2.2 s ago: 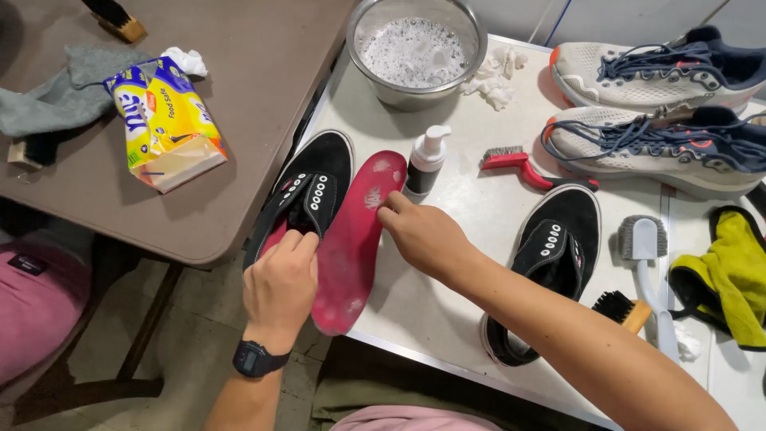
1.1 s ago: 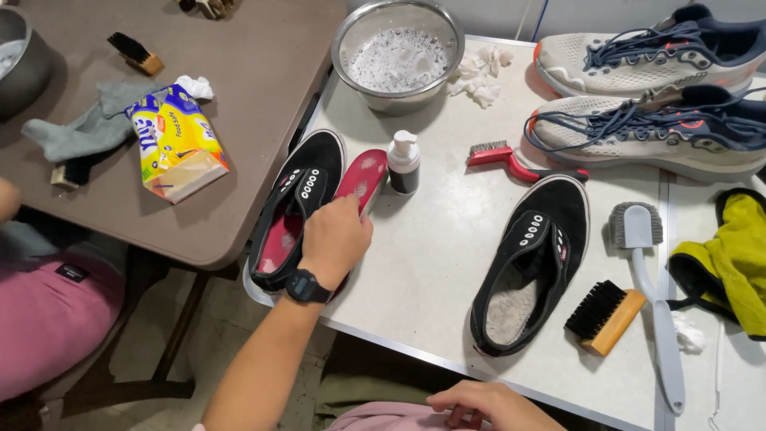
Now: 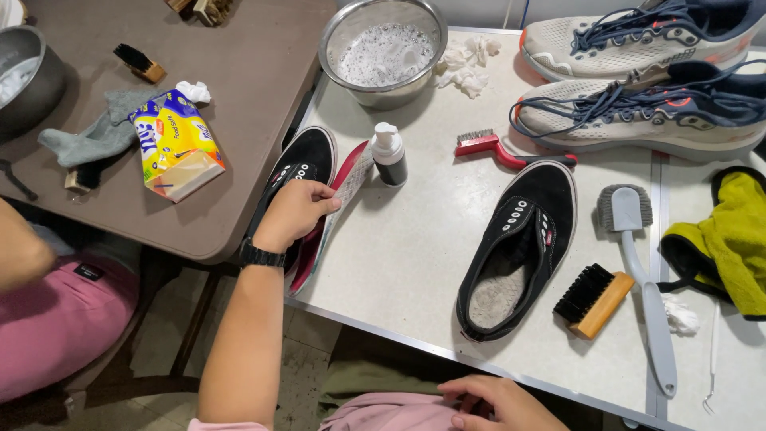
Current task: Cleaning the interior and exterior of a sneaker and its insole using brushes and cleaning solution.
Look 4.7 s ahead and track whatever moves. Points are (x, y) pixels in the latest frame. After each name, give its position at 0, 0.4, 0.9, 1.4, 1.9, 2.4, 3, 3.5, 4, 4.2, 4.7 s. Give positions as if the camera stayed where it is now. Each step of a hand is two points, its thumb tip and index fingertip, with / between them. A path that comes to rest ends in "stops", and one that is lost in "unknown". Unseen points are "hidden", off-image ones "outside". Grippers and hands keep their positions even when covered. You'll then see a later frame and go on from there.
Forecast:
black canvas sneaker without insole: (518, 249) (518, 249) (518, 249) (518, 249) (518, 249) (518, 249) (529, 241) (519, 247) (514, 248) (515, 248) (536, 267)
left hand: (339, 202)/(340, 202) (342, 204)/(342, 204) (335, 201)/(334, 193) (335, 205)/(336, 195) (358, 222)/(346, 213) (501, 273)/(499, 211) (531, 175)/(534, 180) (527, 218)/(548, 200) (498, 213)/(522, 196) (533, 207)/(545, 198) (544, 186)/(543, 184)
right hand: (451, 420)/(438, 391) (449, 421)/(436, 391) (336, 286)/(327, 236) (346, 288)/(310, 258) (357, 387)/(337, 371) (525, 303)/(523, 284) (522, 300)/(532, 314) (527, 267)/(548, 256) (557, 245)/(562, 234) (553, 242)/(554, 226) (567, 236)/(569, 224)

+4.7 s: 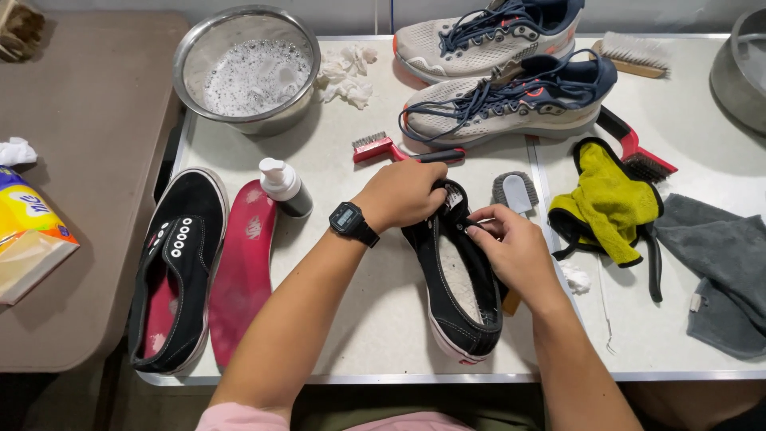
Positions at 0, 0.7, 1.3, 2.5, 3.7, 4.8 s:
black canvas sneaker without insole: (452, 266) (444, 261) (445, 265) (444, 271) (438, 276) (436, 272)
left hand: (441, 190)/(441, 186) (439, 203)/(443, 213) (440, 191)/(433, 209) (438, 191)/(431, 207) (441, 213)/(450, 208) (444, 207)/(455, 203)
right hand: (472, 232)/(471, 220) (456, 207)/(446, 210) (459, 204)/(451, 215) (447, 218)/(445, 208) (452, 219)/(446, 220) (448, 222)/(442, 221)

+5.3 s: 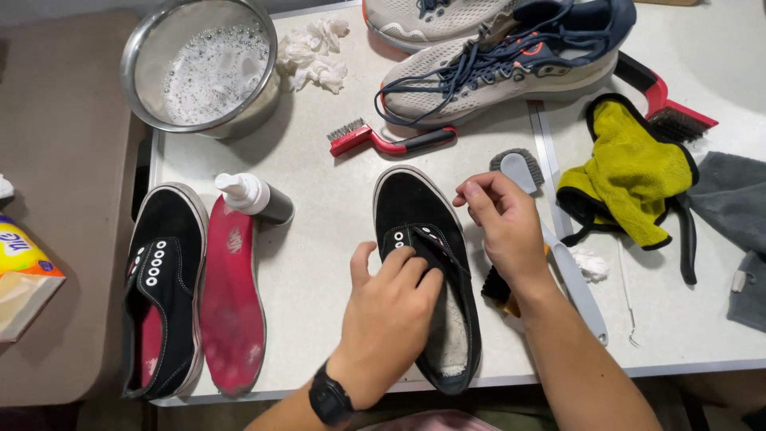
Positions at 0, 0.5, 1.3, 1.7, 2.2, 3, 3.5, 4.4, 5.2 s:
black canvas sneaker without insole: (427, 275) (407, 287) (391, 288) (377, 294) (378, 294) (371, 294) (351, 299) (367, 286) (395, 268)
left hand: (417, 288)/(426, 294) (346, 291)/(373, 255) (404, 277)/(379, 299) (386, 282)/(391, 285) (384, 298)/(390, 293) (357, 283)/(369, 277) (363, 317)/(360, 301) (361, 277)/(382, 253) (394, 275)/(382, 278)
right hand: (468, 183)/(460, 193) (554, 199)/(550, 196) (405, 398)/(391, 366) (418, 386)/(407, 369) (428, 368)/(416, 352) (407, 367)/(400, 314) (402, 366)/(395, 307) (402, 359)/(398, 303) (471, 318)/(462, 293)

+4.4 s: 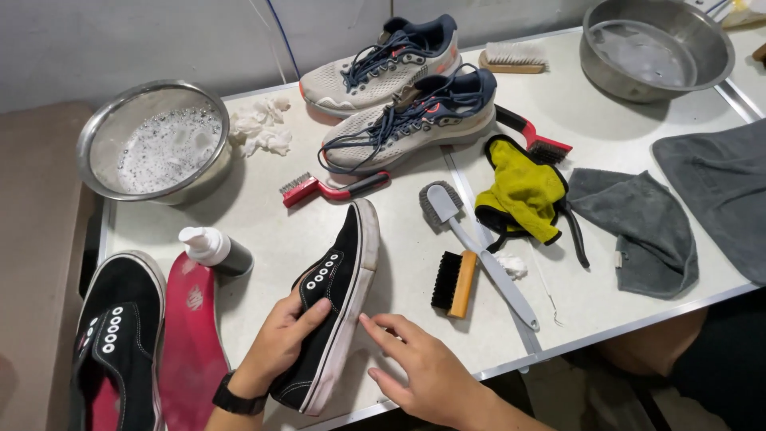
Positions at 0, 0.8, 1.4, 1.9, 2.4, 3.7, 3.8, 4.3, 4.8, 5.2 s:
black canvas sneaker without insole: (332, 306) (354, 288) (361, 294) (364, 297) (359, 288) stops
left hand: (325, 300)/(341, 279) (354, 295)/(344, 303) (345, 353)/(355, 339) (321, 315)/(324, 304) (320, 308)/(322, 298) (316, 313)/(319, 302) (315, 312)/(319, 302) (328, 314)/(313, 288) (313, 324)/(306, 284) (314, 325)/(303, 280)
right hand: (372, 370)/(361, 317) (424, 317)/(413, 297) (382, 339)/(363, 314) (356, 344)/(367, 293) (350, 303)/(362, 312) (365, 293)/(355, 305) (367, 298)/(361, 312) (390, 336)/(384, 329) (343, 339)/(350, 340) (336, 341)/(346, 338)

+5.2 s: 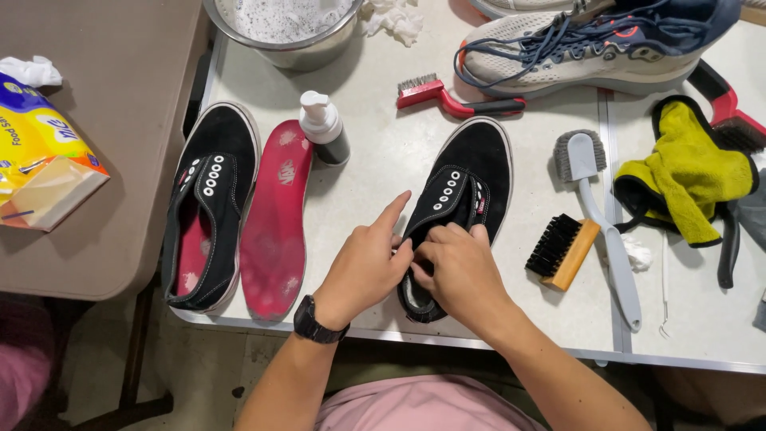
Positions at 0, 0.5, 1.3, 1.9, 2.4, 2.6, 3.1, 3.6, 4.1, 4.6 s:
black canvas sneaker without insole: (456, 217) (456, 219) (457, 220) (459, 219) (440, 240) (441, 269) (430, 271) (424, 258) (429, 225) (440, 214)
left hand: (409, 243)/(405, 193) (405, 243)/(407, 203) (409, 248)/(420, 211) (412, 248)/(420, 212) (402, 255)/(414, 230) (404, 280)/(415, 263) (410, 262)/(375, 291) (408, 245)/(414, 244) (395, 195)/(423, 194) (429, 199)/(439, 203)
right hand: (412, 265)/(421, 265) (444, 260)/(441, 262) (499, 284)/(487, 262) (495, 293)/(482, 272) (474, 303)/(514, 226) (483, 285)/(545, 209) (440, 300)/(472, 232) (509, 286)/(541, 233) (524, 290)/(532, 260) (538, 307)/(535, 287)

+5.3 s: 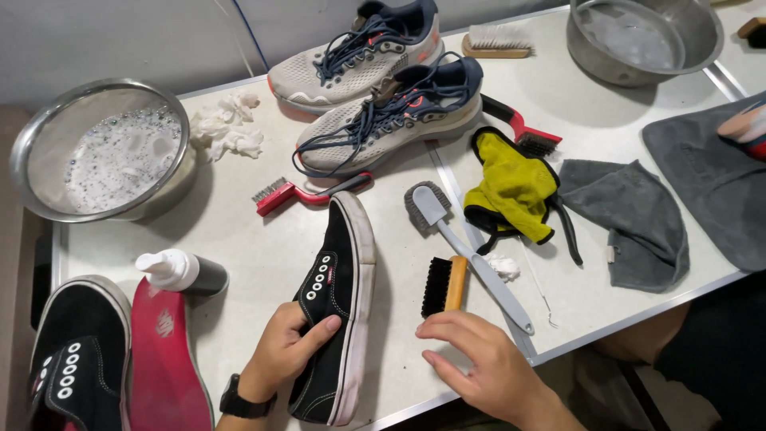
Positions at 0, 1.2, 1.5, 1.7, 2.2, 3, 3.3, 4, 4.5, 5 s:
gray long-handled scrub brush: (468, 254) (478, 257) (477, 253) (479, 252) (465, 265) (468, 260) (475, 254) (463, 259) (439, 256) (430, 267)
left hand: (337, 319)/(306, 339) (340, 316)/(324, 333) (339, 317)/(318, 335) (340, 317)/(319, 337) (339, 319)/(314, 338) (341, 319)/(320, 339) (339, 319)/(326, 335) (339, 320)/(320, 337) (333, 315)/(331, 330) (348, 320)/(345, 334)
right hand: (427, 354)/(418, 337) (493, 266)/(496, 298) (495, 267)/(485, 289) (493, 266)/(479, 285) (483, 277)/(474, 269) (484, 272)/(475, 291) (487, 267)/(482, 290) (477, 270)/(474, 283) (453, 281)/(453, 251) (443, 283)/(431, 263)

